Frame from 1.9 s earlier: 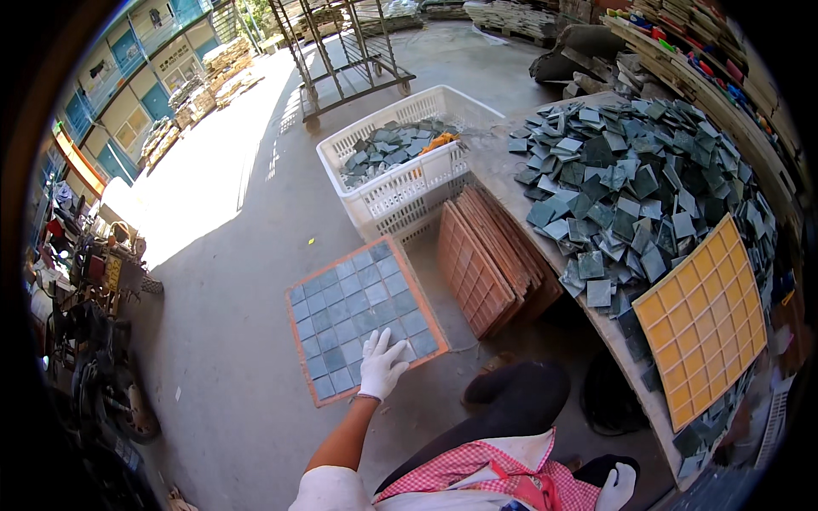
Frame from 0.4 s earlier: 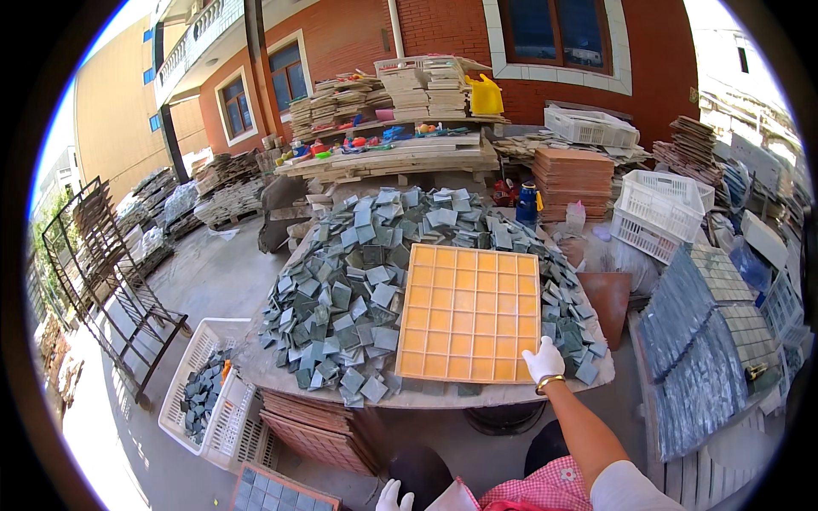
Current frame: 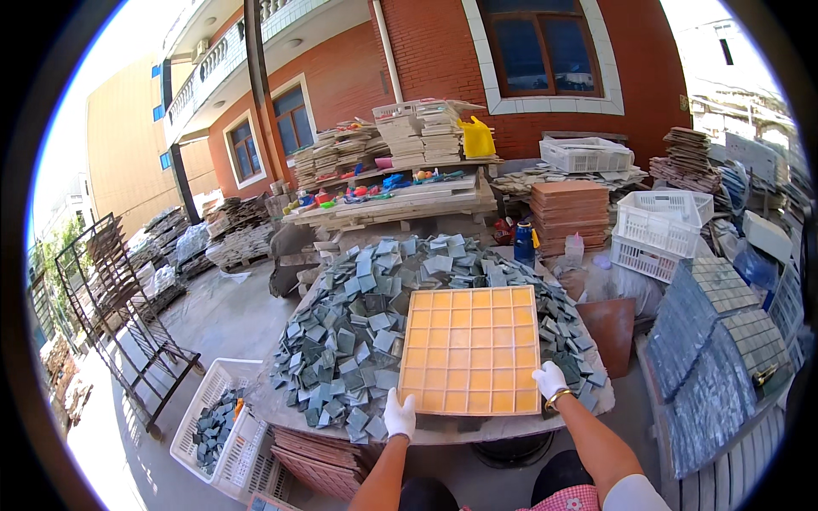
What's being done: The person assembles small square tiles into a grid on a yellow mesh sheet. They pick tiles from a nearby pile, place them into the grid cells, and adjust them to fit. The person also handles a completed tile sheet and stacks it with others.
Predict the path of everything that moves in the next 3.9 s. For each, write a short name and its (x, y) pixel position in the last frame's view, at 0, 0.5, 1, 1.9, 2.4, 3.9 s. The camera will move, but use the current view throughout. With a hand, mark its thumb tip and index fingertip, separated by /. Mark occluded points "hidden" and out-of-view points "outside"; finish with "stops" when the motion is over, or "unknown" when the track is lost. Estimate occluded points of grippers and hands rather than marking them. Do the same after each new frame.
yellow grid tray: (470, 350) (484, 465) (477, 468) (480, 474) stops
left hand: (411, 396)/(393, 389) outside outside outside (483, 435)/(469, 408) (513, 379)/(494, 355)
right hand: (532, 372)/(539, 371) (577, 479)/(581, 477) (561, 481)/(568, 482) (554, 477)/(566, 466) (541, 404)/(580, 372) (547, 371)/(570, 363)

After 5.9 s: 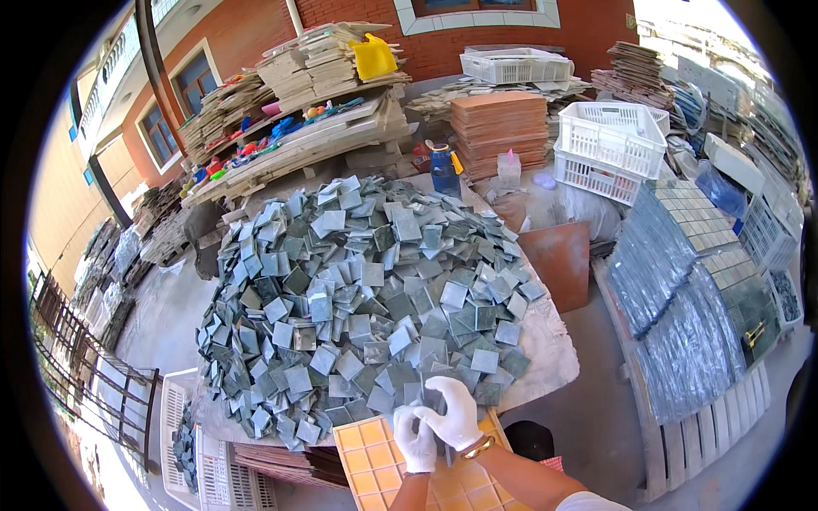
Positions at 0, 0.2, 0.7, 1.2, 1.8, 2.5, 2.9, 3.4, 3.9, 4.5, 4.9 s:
square gray-green stone tile: hidden hidden hidden hidden hidden hidden hidden (474, 421) (527, 503) (524, 503) (517, 508)
left hand: (425, 415)/(422, 414) (390, 449)/(384, 442) (438, 379)/(412, 357) (425, 427)/(401, 403) (377, 453)/(361, 441) (388, 433)/(391, 410) (398, 471)/(379, 450) (379, 505)/(361, 489) outside outside (446, 498)/(407, 472)
right hand: (420, 404)/(430, 383) (402, 453)/(403, 415) (458, 366)/(473, 346) (426, 407)/(431, 388) (411, 363)/(427, 330) (405, 448)/(398, 423) (472, 377)/(486, 351) (490, 430)/(483, 403) (536, 510)/(525, 492) outside/(521, 497) (444, 487)/(429, 460)

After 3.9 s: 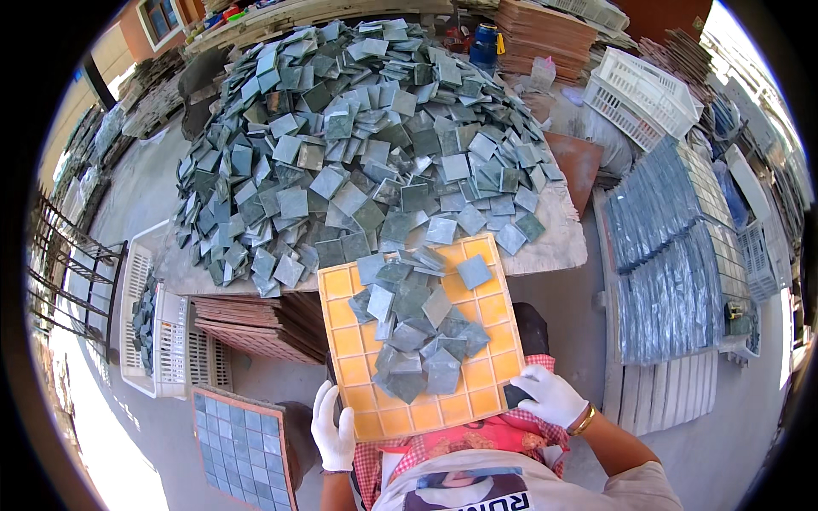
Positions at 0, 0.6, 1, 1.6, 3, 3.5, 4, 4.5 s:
square gray-green stone tile: hidden hidden hidden hidden hidden (372, 354) (373, 354) (368, 426)
square gray-green stone tile: hidden hidden hidden hidden hidden (421, 371) (421, 370) (459, 414)
left hand: (346, 411)/(333, 392) (357, 413)/(343, 394) (434, 373)/(398, 333) (417, 334)/(404, 304) (390, 377)/(379, 351) (147, 321)/(153, 305) (388, 368)/(356, 348) (374, 438)/(364, 414)
right hand: (522, 406)/(515, 382) (511, 407)/(509, 387) (439, 355)/(432, 315) (435, 319)/(424, 289) (415, 357)/(405, 316) (458, 343)/(453, 312) (431, 387)/(426, 353) (462, 429)/(454, 399)

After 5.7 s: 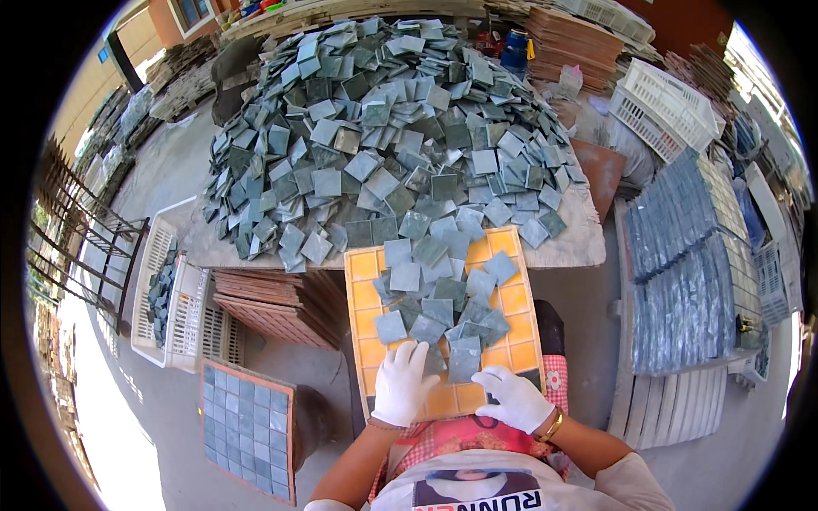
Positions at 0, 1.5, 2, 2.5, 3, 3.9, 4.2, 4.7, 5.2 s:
square gray-green stone tile: (432, 362) (420, 371) (420, 371) (420, 371) (424, 369) (429, 405) stops
square gray-green stone tile: (464, 360) (464, 360) (464, 360) (462, 360) (451, 394) (377, 395) (374, 387) (373, 386) (345, 369)
square dark green stone tile: hidden hidden hidden hidden (467, 354) (415, 373) (411, 387) (411, 383) (406, 373)
left hand: (435, 380)/(425, 345) (414, 424)/(410, 393) (426, 419)/(424, 394) (407, 421)/(403, 396) (418, 409)/(415, 377) (383, 411)/(371, 381) (382, 404)/(369, 374) (380, 401)/(371, 371) (353, 384)/(337, 356)
right hand: (482, 407)/(478, 373) (479, 410)/(477, 383) (474, 413)/(471, 391) (465, 375)/(469, 351) (457, 411)/(456, 379) (422, 385)/(415, 361) (423, 411)/(417, 391) (419, 395)/(417, 369) (413, 369)/(410, 358)

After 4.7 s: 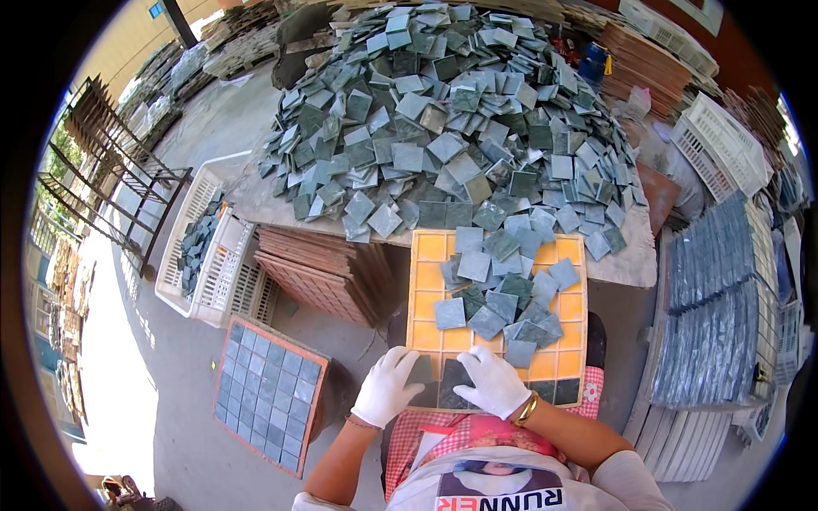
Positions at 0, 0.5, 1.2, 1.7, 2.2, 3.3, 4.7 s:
square gray-green stone tile: (419, 370) (393, 349) (420, 377) (457, 366) stops
square dark green stone tile: (455, 373) (454, 363) (474, 351) (559, 360) (561, 363) (515, 375) (512, 350)
left hand: (420, 387)/(417, 355) (396, 366)/(385, 335) (422, 394)/(415, 361) (450, 382)/(454, 353) (501, 367)/(505, 355) (479, 381)/(481, 352) (528, 290)/(548, 250)
right hand: (460, 386)/(463, 360) (463, 359)/(461, 348) (487, 345)/(480, 338) (574, 356)/(567, 348) (573, 361)/(567, 351) (525, 365)/(517, 362) (521, 343)/(516, 336)

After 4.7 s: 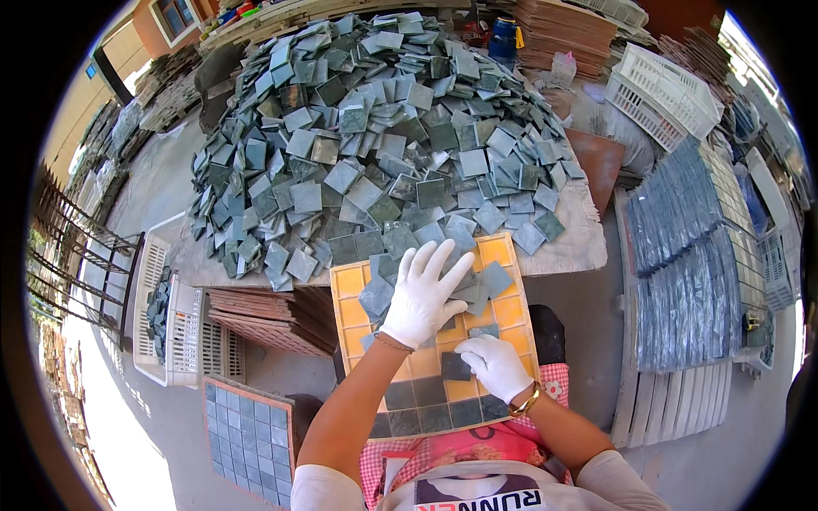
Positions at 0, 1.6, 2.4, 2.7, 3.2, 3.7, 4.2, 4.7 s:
square dark green stone tile: (456, 367) (456, 354) (456, 354) (456, 354) (456, 352) (370, 359) hidden hidden
square gray-green stone tile: (483, 333) (466, 384) stops
square dark green stone tile: hidden (462, 272) (462, 272) (462, 272) (462, 272) (469, 273) (491, 271) (457, 344)
left hand: (458, 304)/(468, 260) (420, 406)/(418, 389) (427, 412)/(425, 397) (459, 425)/(463, 406) (455, 400)/(450, 375) (351, 362)/(351, 352) (191, 348)/(195, 339) (397, 390)/(396, 379)
right hand: (466, 357)/(460, 351) (474, 374)/(469, 366) (472, 401)/(473, 388) (470, 385)/(470, 375) (459, 356)/(471, 341) (460, 297)/(484, 253) (501, 280)/(497, 278) (463, 342)/(455, 330)

